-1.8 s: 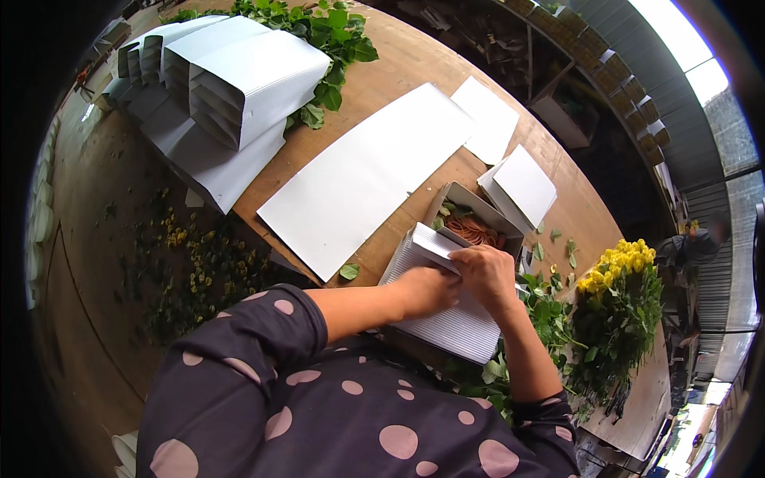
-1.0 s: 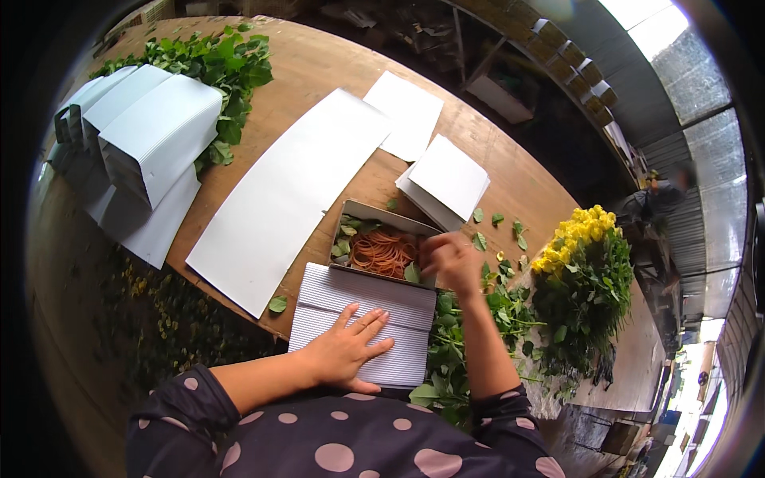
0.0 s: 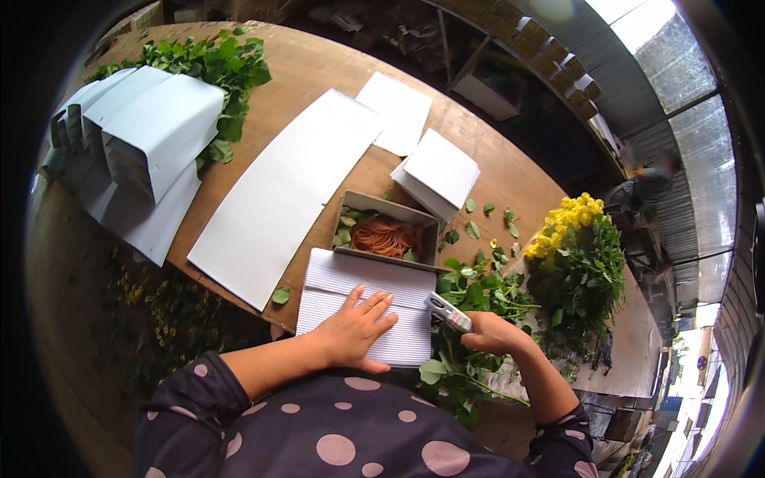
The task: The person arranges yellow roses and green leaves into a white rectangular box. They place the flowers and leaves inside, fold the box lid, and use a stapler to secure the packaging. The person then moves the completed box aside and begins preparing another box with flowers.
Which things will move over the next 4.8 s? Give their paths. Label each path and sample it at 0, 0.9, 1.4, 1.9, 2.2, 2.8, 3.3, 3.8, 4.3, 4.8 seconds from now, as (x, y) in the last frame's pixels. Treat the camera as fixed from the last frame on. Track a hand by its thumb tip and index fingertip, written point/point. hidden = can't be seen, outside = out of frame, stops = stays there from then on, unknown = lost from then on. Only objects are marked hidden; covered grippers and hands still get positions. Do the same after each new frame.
metal plier stapler: (451, 314) (422, 257) (340, 256) (279, 262) (296, 288) (307, 288) (289, 266) (300, 265) (292, 352) (296, 362)
rose bunch in white corrugated wrap: (392, 315) (380, 313) (382, 332) (370, 318) (373, 318) (361, 313) (383, 316) (382, 312) stops
left hand: (387, 367)/(393, 315) (393, 362)/(398, 310) (373, 350)/(358, 313) (290, 299)/(287, 262) (274, 323)/(297, 275) (282, 306)/(285, 292) (291, 266)/(294, 286) (304, 277)/(309, 283) (277, 355)/(297, 340) (282, 359)/(303, 341)
right hand: (466, 340)/(465, 329) (433, 265)/(404, 271) (349, 244)/(315, 257) (339, 271)/(325, 232) (340, 267)/(330, 229) (336, 255)/(332, 243) (323, 249)/(335, 257) (331, 242)/(339, 253) (328, 235)/(341, 250) (325, 234)/(339, 249)

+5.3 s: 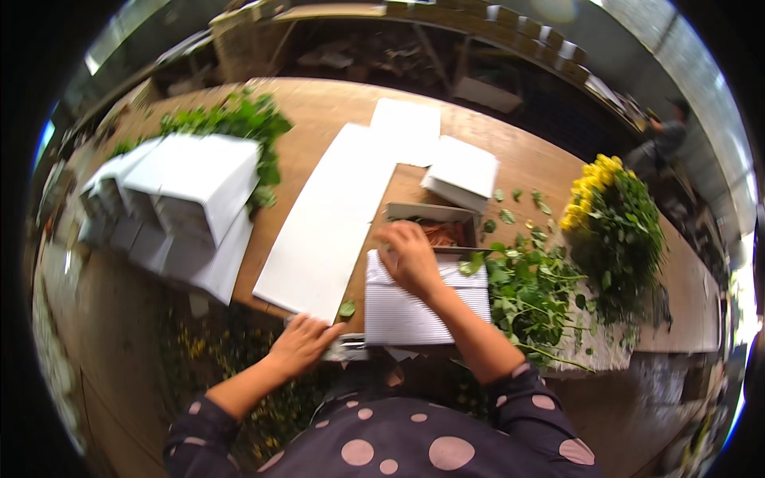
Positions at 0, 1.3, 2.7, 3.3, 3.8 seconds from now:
metal plier stapler: (345, 348) (528, 281) (539, 307) (497, 361) (504, 362)
rose bunch in white corrugated wrap: (436, 301) (460, 306) (448, 294) (451, 287) (454, 288)
left hand: (320, 351)/(330, 326) (440, 247)/(434, 242) (464, 330)/(471, 319) (467, 330)/(468, 327) (473, 332)/(475, 328)
right hand: (379, 255)/(381, 244) (540, 311)/(535, 291) (545, 344)/(529, 332) (500, 381)/(492, 375) (504, 378)/(494, 377)

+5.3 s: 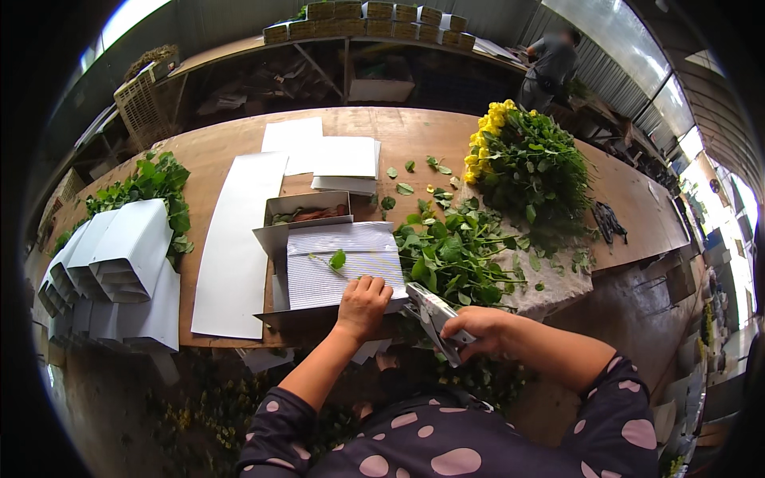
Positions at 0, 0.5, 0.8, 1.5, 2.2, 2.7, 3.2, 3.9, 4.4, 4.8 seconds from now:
metal plier stapler: (438, 320) (420, 312) (430, 233) (378, 199) (397, 206) stops
rose bunch in white corrugated wrap: (368, 263) (365, 267) (364, 287) (364, 287) (364, 287) (378, 282) (372, 275) (361, 280) (368, 270) (364, 261)
left hand: (385, 295)/(383, 295) (385, 301)/(382, 299) (345, 294)/(356, 283) (336, 205)/(332, 207) (463, 219)/(437, 229) (466, 245)/(444, 241) (451, 297)/(454, 254) (449, 290)/(458, 262) (459, 283)/(468, 260) (458, 273)/(464, 240)
right hand: (441, 333)/(436, 337) (421, 330)/(423, 339) (447, 244)/(445, 247) (372, 211)/(377, 193) (511, 363)/(501, 368) (457, 322)/(445, 328) (473, 265)/(456, 292) (470, 302)/(472, 304) (481, 236)/(481, 231) (480, 315)/(470, 308)

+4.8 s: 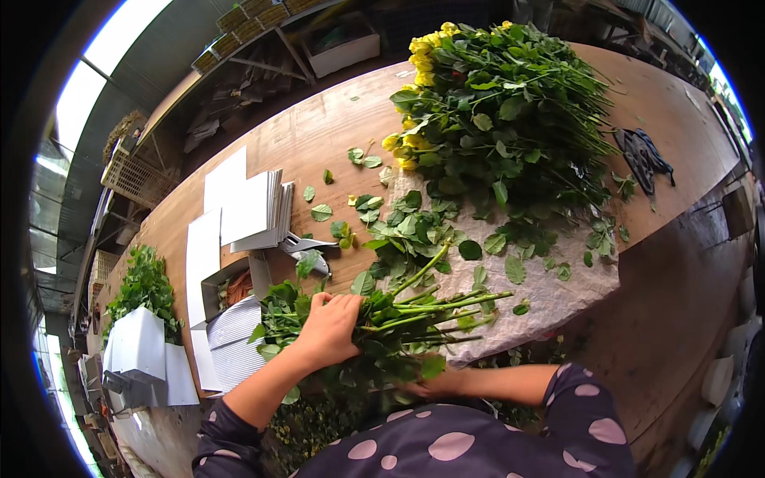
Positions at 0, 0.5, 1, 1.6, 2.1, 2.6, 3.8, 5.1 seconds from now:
rose bunch in white corrugated wrap: (273, 335) (280, 326) (272, 331) (282, 330) (282, 328) (282, 324) hidden (104, 406)
left hand: (355, 344)/(358, 300) (374, 307)/(378, 291) (377, 341)/(377, 307) (375, 305)/(382, 286) (374, 303)/(384, 289) (394, 300)/(391, 285) (259, 342)/(270, 326) (117, 447)/(118, 435)
right hand: (404, 379)/(395, 367) (346, 362)/(358, 362) (414, 303)/(419, 293) (424, 298)/(428, 306) (456, 270)/(462, 273) (378, 319)/(379, 298) (169, 421)/(175, 422) (121, 412)/(120, 408)

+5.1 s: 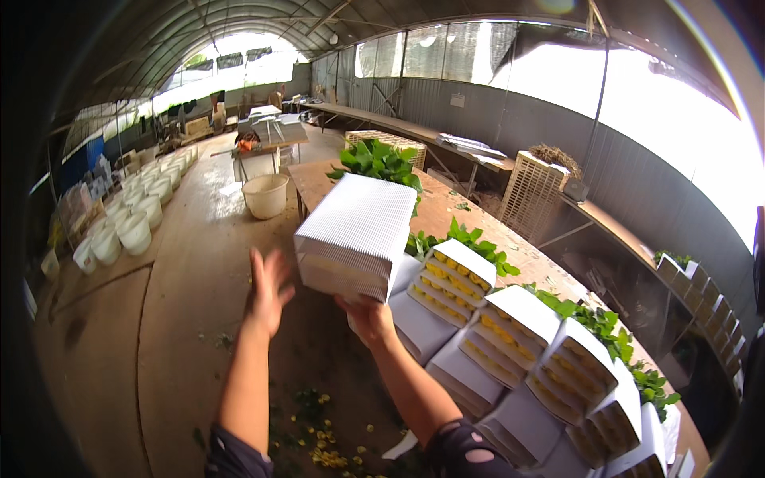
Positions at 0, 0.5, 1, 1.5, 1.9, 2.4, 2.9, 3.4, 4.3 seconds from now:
rose bunch in white corrugated wrap: (361, 225) (413, 235) (413, 235) hidden hidden hidden hidden hidden hidden
long white corrugated sheet: (632, 476) (632, 476) (632, 476) (632, 476) (632, 476) (629, 476) (611, 473) (682, 477) outside
small white divider card: (685, 472) (685, 472) (685, 472) (685, 472) (685, 472) (686, 469) hidden hidden outside
left hand: (250, 259)/(280, 257) (351, 459)/(356, 468) outside outside outside outside outside unknown
right hand: (365, 295)/(361, 280) (358, 325)/(351, 319) unknown

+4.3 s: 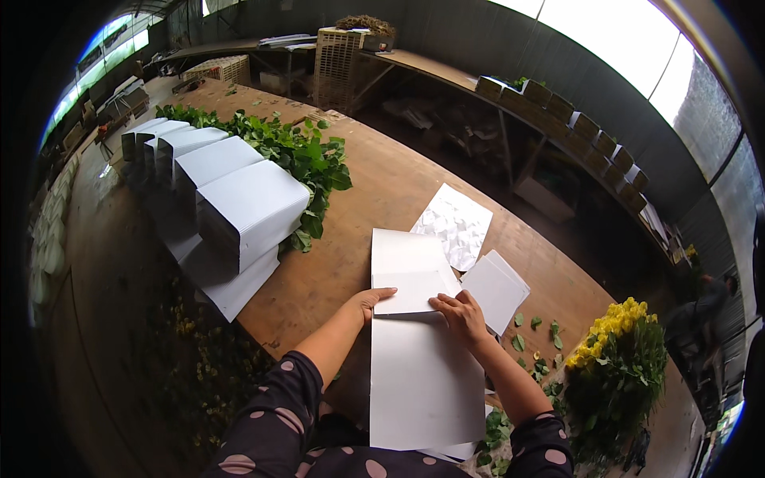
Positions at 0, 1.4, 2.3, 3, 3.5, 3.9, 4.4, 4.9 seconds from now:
long white corrugated sheet: (421, 353) (420, 410) (419, 402) (387, 403) (396, 397) (406, 406) (409, 404) (412, 404)
small white divider card: (411, 293) hidden hidden (418, 412) (412, 401) (420, 405) stops
left hand: (395, 287)/(401, 291) (372, 394)/(370, 382) (368, 385)/(365, 379) (362, 389)/(367, 371) (428, 368)/(446, 356) (430, 368)/(432, 365) stops
right hand: (444, 310)/(433, 301) (463, 414)/(466, 404) (418, 415)/(417, 404) (406, 413)/(397, 418) (402, 414)/(395, 411) (457, 425)/(466, 416) (490, 453)/(498, 445) (494, 466)/(502, 460)

